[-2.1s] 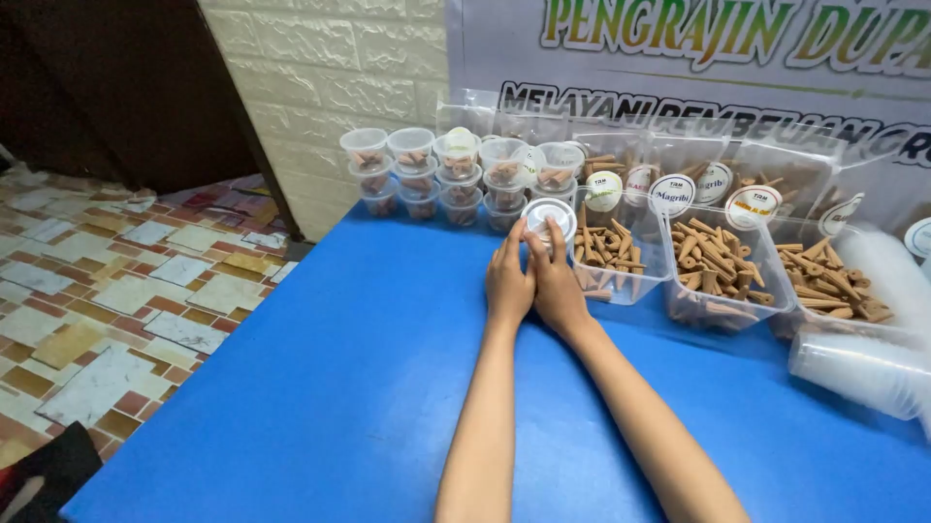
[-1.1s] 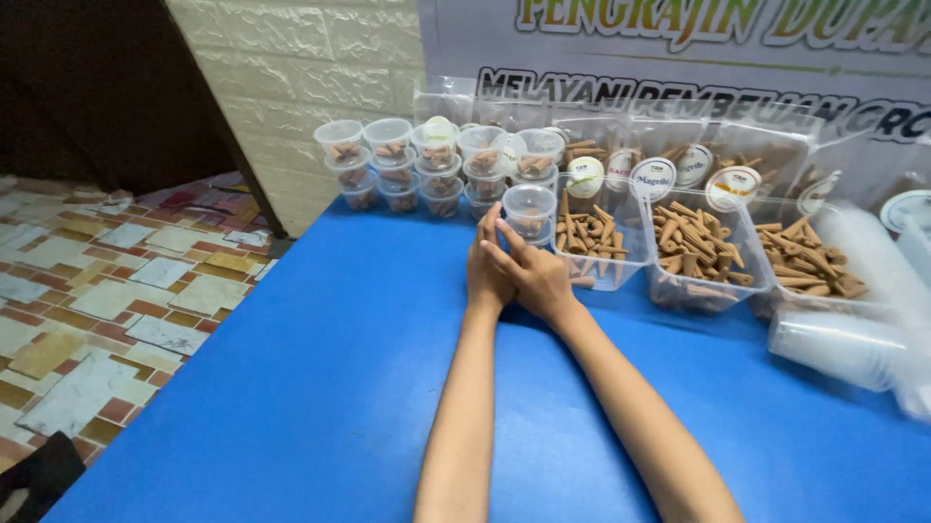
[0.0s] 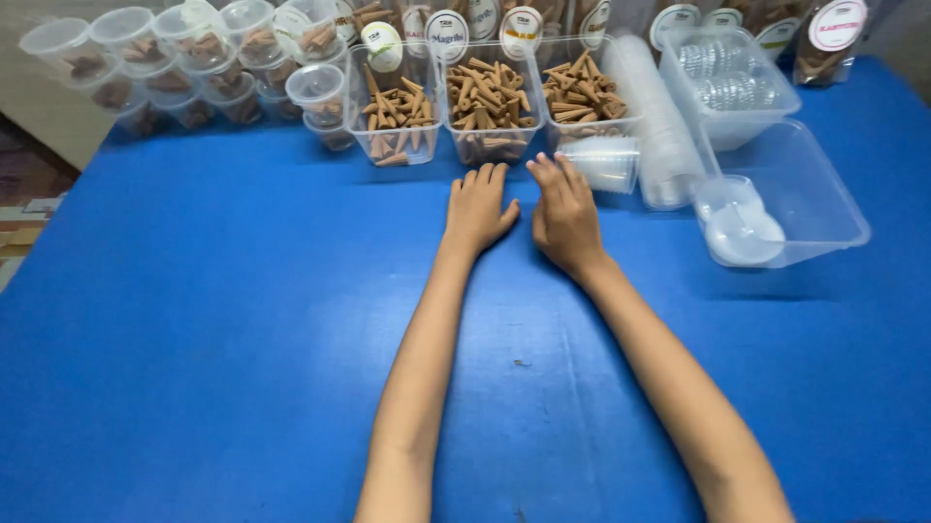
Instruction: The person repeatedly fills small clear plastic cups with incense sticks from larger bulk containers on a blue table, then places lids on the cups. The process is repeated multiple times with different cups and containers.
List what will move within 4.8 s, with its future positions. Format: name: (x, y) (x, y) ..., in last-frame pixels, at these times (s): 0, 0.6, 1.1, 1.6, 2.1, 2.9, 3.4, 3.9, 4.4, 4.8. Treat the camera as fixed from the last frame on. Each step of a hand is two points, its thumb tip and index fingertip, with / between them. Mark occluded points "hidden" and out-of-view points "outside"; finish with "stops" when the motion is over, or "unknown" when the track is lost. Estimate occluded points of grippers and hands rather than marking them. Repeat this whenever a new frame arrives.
small clear plastic cup: (575, 158) (581, 155) (573, 161) (460, 170) (400, 174) (404, 180) stops
brown incense cone: hidden hidden hidden hidden hidden hidden hidden hidden (377, 94) (422, 175)
left hand: (516, 203)/(506, 168) (561, 188)/(575, 136) (556, 191)/(570, 142) (465, 202)/(444, 152) (416, 207)/(371, 148) (429, 212)/(399, 170) stops
right hand: (545, 197)/(528, 161) (557, 210)/(569, 167) (561, 216)/(580, 164) (517, 191)/(519, 160) (400, 192)/(431, 138) (418, 105)/(414, 96) (393, 130)/(390, 117) (400, 105)/(394, 101) (381, 101)/(376, 93) (412, 172)/(411, 170)

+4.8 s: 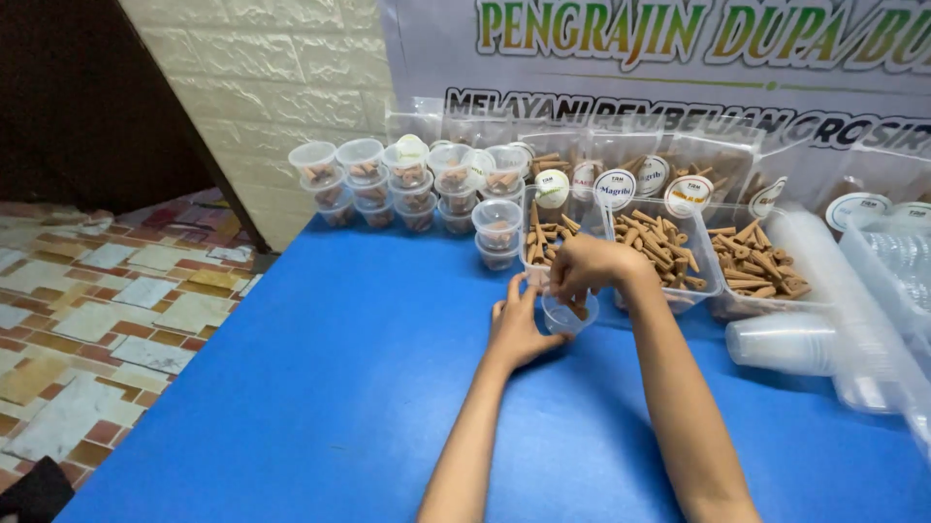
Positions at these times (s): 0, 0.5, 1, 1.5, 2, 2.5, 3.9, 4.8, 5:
brown incense cone: hidden hidden hidden hidden (557, 247) (566, 278) (560, 311) stops
right hand: (563, 301)/(561, 298) (559, 314)/(549, 308) (552, 233)/(552, 229) (551, 264)/(551, 244) (562, 251)/(561, 245) (568, 271)/(579, 268) (534, 248)/(555, 268) (567, 279)/(579, 296) (567, 298)/(575, 307)

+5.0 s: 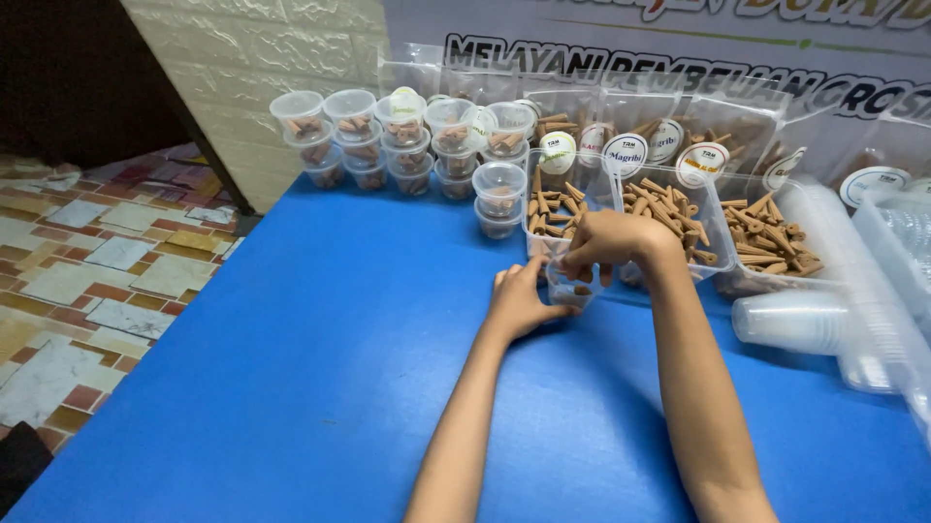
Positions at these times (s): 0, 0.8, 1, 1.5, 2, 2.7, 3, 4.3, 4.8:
small clear plastic cup: (572, 285) (578, 289) (577, 288) (577, 288) (577, 287) (674, 323) (700, 328) (704, 333) (709, 335)
round clear plastic lid: hidden hidden hidden hidden hidden hidden hidden (922, 380) outside
brown incense cone: hidden hidden hidden hidden (561, 221) (667, 314) (677, 314) (680, 316) (684, 320)
left hand: (579, 316)/(554, 266) (582, 321)/(560, 267) (583, 320)/(559, 270) (585, 320)/(560, 272) (584, 320)/(557, 270) (677, 353)/(651, 301) (697, 357)/(663, 303) stops
right hand: (565, 271)/(573, 280) (534, 208)/(553, 241) (530, 209)/(551, 243) (530, 213)/(557, 242) (526, 219)/(561, 234) (659, 314)/(681, 332) (833, 304)/(821, 311) (863, 391)/(913, 351) (896, 349)/outside

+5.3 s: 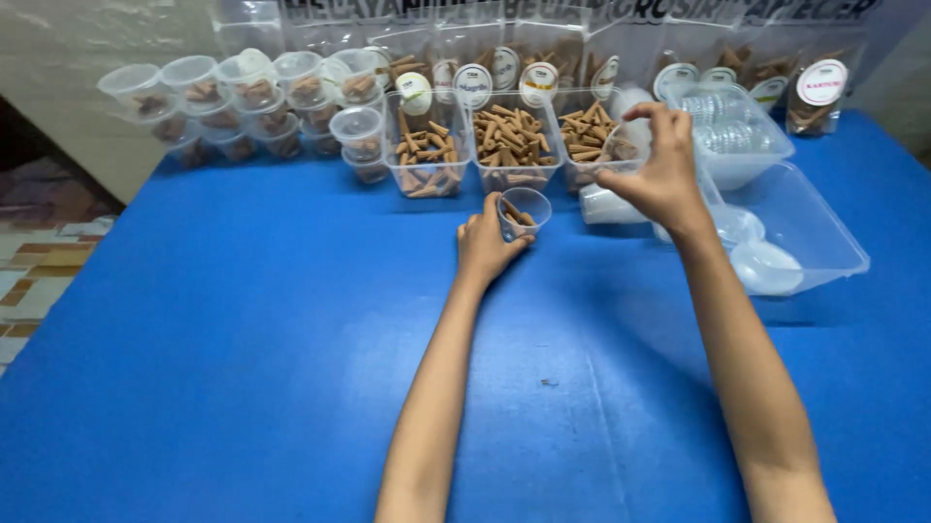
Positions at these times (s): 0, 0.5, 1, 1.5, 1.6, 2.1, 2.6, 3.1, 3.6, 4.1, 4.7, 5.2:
round clear plastic lid: (627, 148) (512, 181) (523, 187) (523, 196) (525, 197) (522, 180) (526, 195) (529, 192) (527, 187) (519, 170) stops
left hand: (531, 240)/(499, 196) (511, 166)/(511, 157) (517, 176)/(516, 166) (502, 170)/(499, 171) (515, 173)/(510, 167) (514, 174)/(516, 166) (517, 166)/(520, 163) (516, 162)/(518, 163) (511, 162)/(512, 161) (506, 174)/(513, 167) (516, 174)/(519, 176) (512, 180)/(518, 168)
right hand: (602, 177)/(631, 120) (494, 214)/(501, 147) (523, 168)/(520, 166) (526, 163)/(524, 161) (525, 165)/(521, 164) (527, 168)/(523, 169) (530, 166)/(521, 174) (539, 161)/(531, 170) (541, 161)/(532, 173) (529, 175)/(533, 180) (529, 174)/(534, 180) (525, 181)/(535, 189)

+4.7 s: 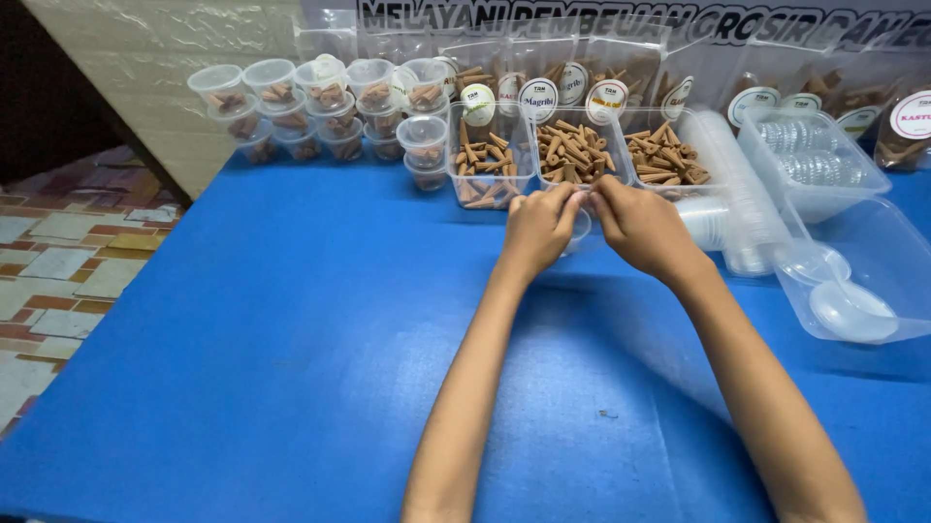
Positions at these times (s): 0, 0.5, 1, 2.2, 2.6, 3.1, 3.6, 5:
small clear plastic cup: (575, 230) (575, 230) (575, 230) (575, 230) (560, 233) stops
round clear plastic lid: (585, 195) (583, 200) (591, 211) (579, 205) (560, 219) stops
left hand: (579, 197)/(581, 198) (574, 202)/(581, 190) (573, 190)/(579, 185) (580, 205)/(578, 180) (560, 240)/(541, 202) (564, 266)/(537, 198) (550, 262)/(543, 200) (556, 253)/(536, 212)
right hand: (595, 198)/(598, 204) (590, 205)/(599, 213) (605, 193)/(598, 200) (590, 204)/(569, 192) (591, 220)/(553, 216) (578, 263)/(549, 211) (564, 236)/(548, 213) (559, 256)/(565, 192)

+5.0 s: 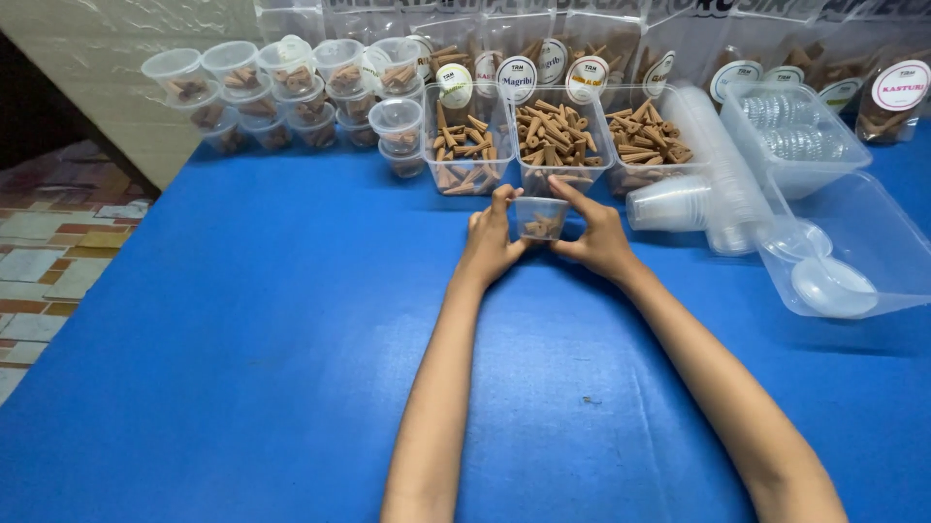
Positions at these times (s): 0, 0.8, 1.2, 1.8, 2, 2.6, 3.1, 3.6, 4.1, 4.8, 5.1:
small clear plastic cup: (540, 221) (544, 220) (544, 219) (548, 224) (538, 216) (419, 167) (390, 104) (396, 99) stops
round clear plastic lid: (540, 202) (543, 199) (543, 200) (547, 207) (537, 195) (414, 147) (388, 91) (394, 88) stops
left hand: (540, 238)/(519, 197) (543, 243)/(523, 199) (546, 242)/(523, 196) (529, 246)/(539, 198) (522, 240)/(524, 193) (405, 193)/(391, 136) (393, 166)/(375, 118) (376, 150)/(360, 112) (525, 211)/(524, 217) (600, 241)/(590, 192) (639, 213)/(638, 172)
right hand: (542, 240)/(546, 175) (547, 237)/(552, 175) (543, 241)/(546, 178) (554, 242)/(550, 204) (544, 235)/(542, 197) (416, 193)/(422, 144) (399, 129)/(382, 79) (414, 117)/(402, 81) (540, 204)/(524, 192) (618, 228)/(619, 201) (642, 221)/(660, 189)

